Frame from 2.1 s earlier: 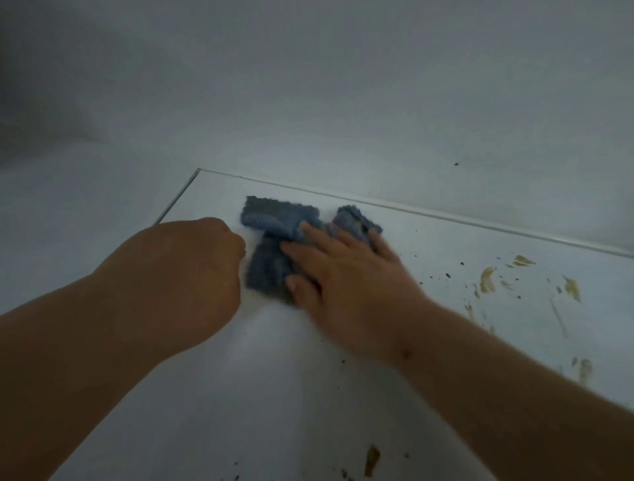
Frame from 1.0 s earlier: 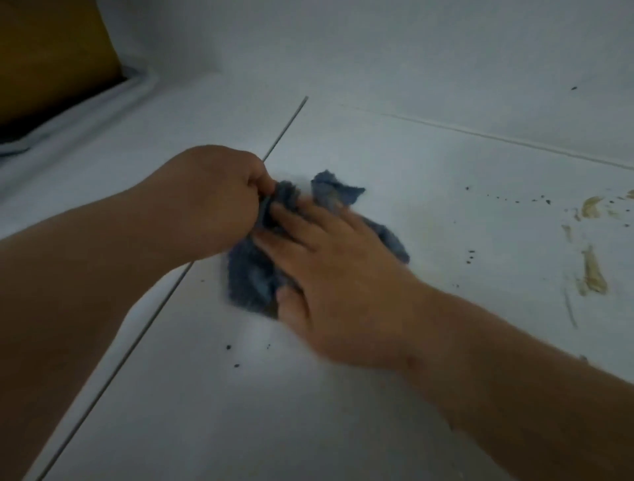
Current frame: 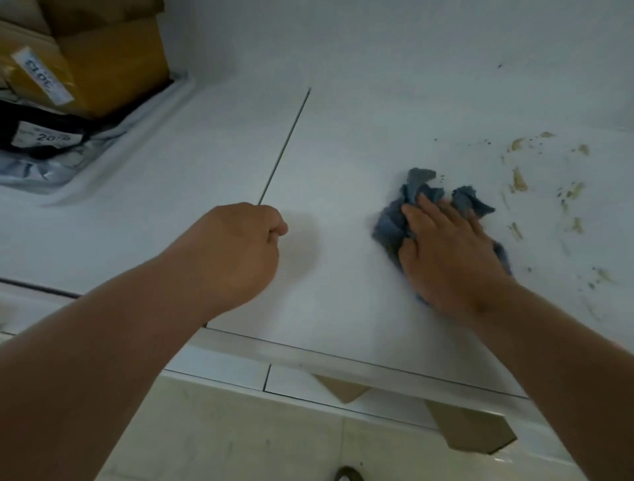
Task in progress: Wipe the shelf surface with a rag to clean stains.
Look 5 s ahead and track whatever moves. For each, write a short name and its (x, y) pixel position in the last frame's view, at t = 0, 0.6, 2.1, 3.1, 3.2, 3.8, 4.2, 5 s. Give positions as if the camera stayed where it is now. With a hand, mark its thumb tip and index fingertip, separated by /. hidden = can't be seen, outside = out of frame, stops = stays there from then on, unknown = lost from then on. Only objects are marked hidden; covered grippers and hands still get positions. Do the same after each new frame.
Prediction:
blue rag: (436, 233) (497, 295) (448, 350) (457, 243) (471, 202) (514, 183) (504, 176) (528, 186)
left hand: (271, 219)/(288, 216) (311, 236)/(324, 229) (402, 245)/(404, 245) (418, 191)/(406, 202) (427, 177)/(413, 186) (453, 162)/(430, 176) (463, 158)/(446, 171) (479, 134)/(473, 152)
right hand: (407, 230)/(407, 198) (450, 291)/(455, 251) (426, 329)/(401, 280) (428, 220)/(414, 188) (454, 182)/(447, 157) (492, 162)/(490, 142) (492, 153)/(487, 130) (512, 173)/(494, 148)

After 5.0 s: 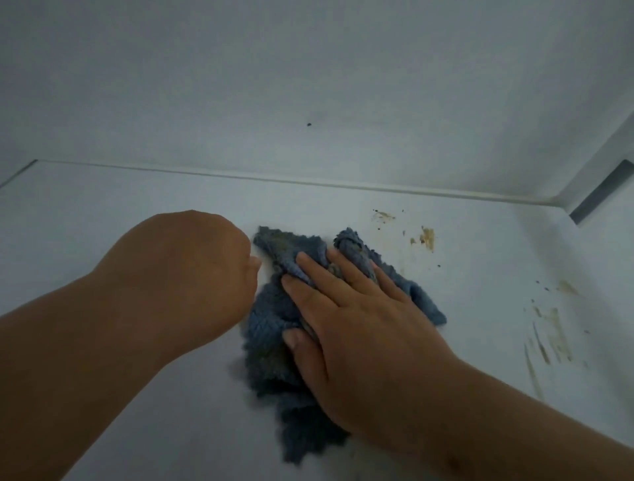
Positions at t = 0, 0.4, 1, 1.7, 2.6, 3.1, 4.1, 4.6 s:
blue rag: (322, 332) (364, 281) (356, 277) (420, 239) (432, 269) (573, 261) (434, 364) (569, 377)
left hand: (251, 237)/(223, 279) (271, 235)/(227, 269) (322, 228)/(295, 255) (313, 226)/(280, 258) (351, 248)/(339, 275) (364, 244)/(347, 266) (344, 298)/(331, 314) (360, 333)/(345, 343)
right hand: (279, 322)/(277, 258) (323, 278)/(330, 224) (315, 274)/(312, 222) (397, 230)/(392, 192) (399, 258)/(394, 217) (544, 245)/(555, 224) (396, 363)/(406, 290) (524, 358)/(540, 307)

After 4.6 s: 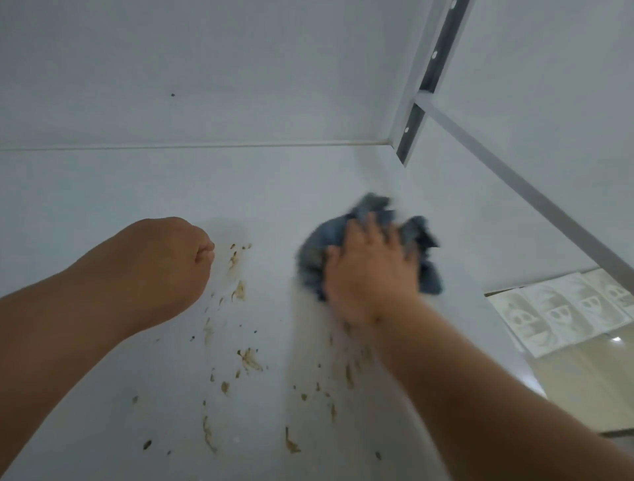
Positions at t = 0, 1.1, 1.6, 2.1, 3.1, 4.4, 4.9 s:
blue rag: (367, 250) (222, 390) (163, 438) outside outside (348, 411) (378, 406)
left hand: (207, 237)/(208, 253) (138, 281)/(151, 288) (68, 338)/(81, 353) (24, 432)/(45, 453) outside/(33, 476) (212, 396)/(222, 398) (236, 391)/(238, 422)
right hand: (334, 242)/(353, 211) (189, 416)/(172, 342) outside/(104, 387) outside/(71, 449) outside/(115, 446) (315, 389)/(312, 323) (341, 406)/(335, 333)

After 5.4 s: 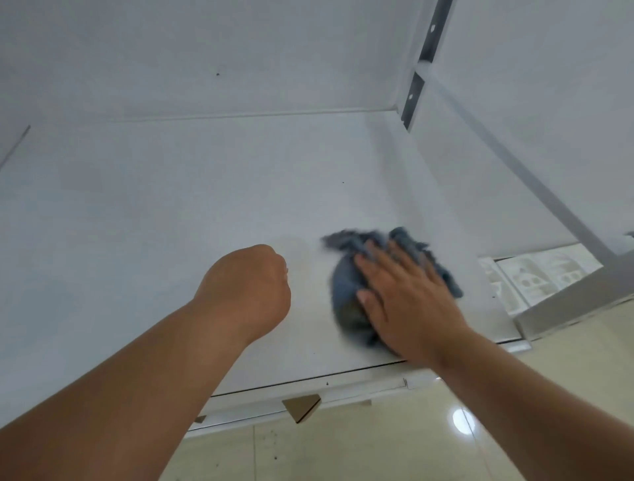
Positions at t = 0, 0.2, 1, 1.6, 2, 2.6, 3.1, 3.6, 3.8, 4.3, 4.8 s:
blue rag: (381, 283) (360, 283) (358, 313) (358, 249) (424, 270) (465, 314) (391, 397) (336, 341) (320, 325) (463, 295) (444, 242)
left hand: (271, 271)/(277, 285) (274, 266)/(274, 285) (327, 255)/(319, 280) (316, 236)/(311, 256) (324, 238)/(314, 260) (366, 290)/(355, 289) (373, 281)/(368, 283) (307, 297)/(297, 283) (272, 277)/(277, 264) (288, 264)/(293, 260) (282, 246)/(283, 229)
right hand: (360, 286)/(357, 251) (325, 283)/(339, 243) (337, 319)/(329, 275) (338, 231)/(333, 203) (400, 251)/(415, 219) (457, 325)/(451, 282) (401, 316)/(367, 338) (355, 304)/(375, 242) (263, 336)/(276, 279) (443, 297)/(452, 278) (431, 238)/(436, 229)

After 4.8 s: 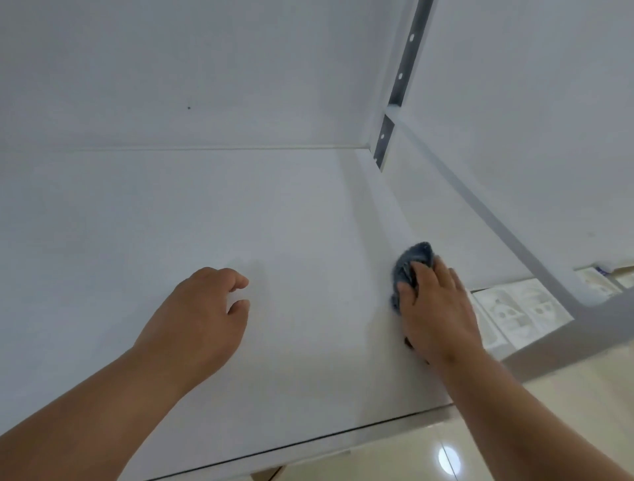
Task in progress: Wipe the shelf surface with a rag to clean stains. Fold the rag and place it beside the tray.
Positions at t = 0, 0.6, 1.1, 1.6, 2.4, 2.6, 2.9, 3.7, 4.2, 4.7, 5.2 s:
blue rag: (416, 283) (386, 238) (304, 309) (203, 396) outside outside outside outside hidden hidden hidden
left hand: (243, 290)/(246, 271) (210, 260)/(217, 249) (190, 278)/(199, 261) (164, 333)/(178, 311) outside outside outside unknown
right hand: (402, 280)/(409, 269) (371, 230)/(379, 219) (297, 342)/(285, 312) (115, 458)/(150, 386) outside outside outside outside unknown

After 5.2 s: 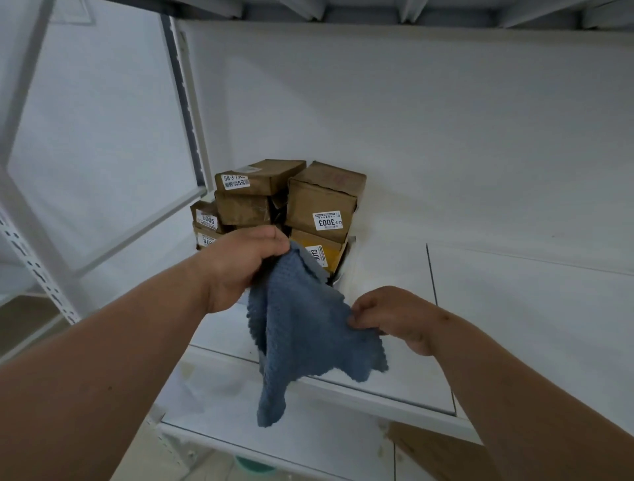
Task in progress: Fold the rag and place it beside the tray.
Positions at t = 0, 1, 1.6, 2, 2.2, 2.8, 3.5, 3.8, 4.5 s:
blue rag: (302, 325) (346, 321) (389, 358) (390, 341) (383, 344) (361, 336) (362, 328) (325, 331) (189, 236)
left hand: (292, 243)/(297, 253) (297, 265)/(295, 265) (330, 384)/(333, 377) (339, 307)/(337, 286) (332, 341)/(318, 323) (337, 341)/(341, 337) (366, 310)/(369, 311) (323, 309)/(336, 308) (167, 222)/(173, 210)
right hand: (349, 324)/(346, 329) (419, 260)/(420, 262) (470, 396)/(471, 397) (452, 317)/(457, 309) (438, 353)/(458, 347) (370, 319)/(370, 302) (378, 327)/(390, 311) (345, 318)/(330, 315) (212, 239)/(221, 235)

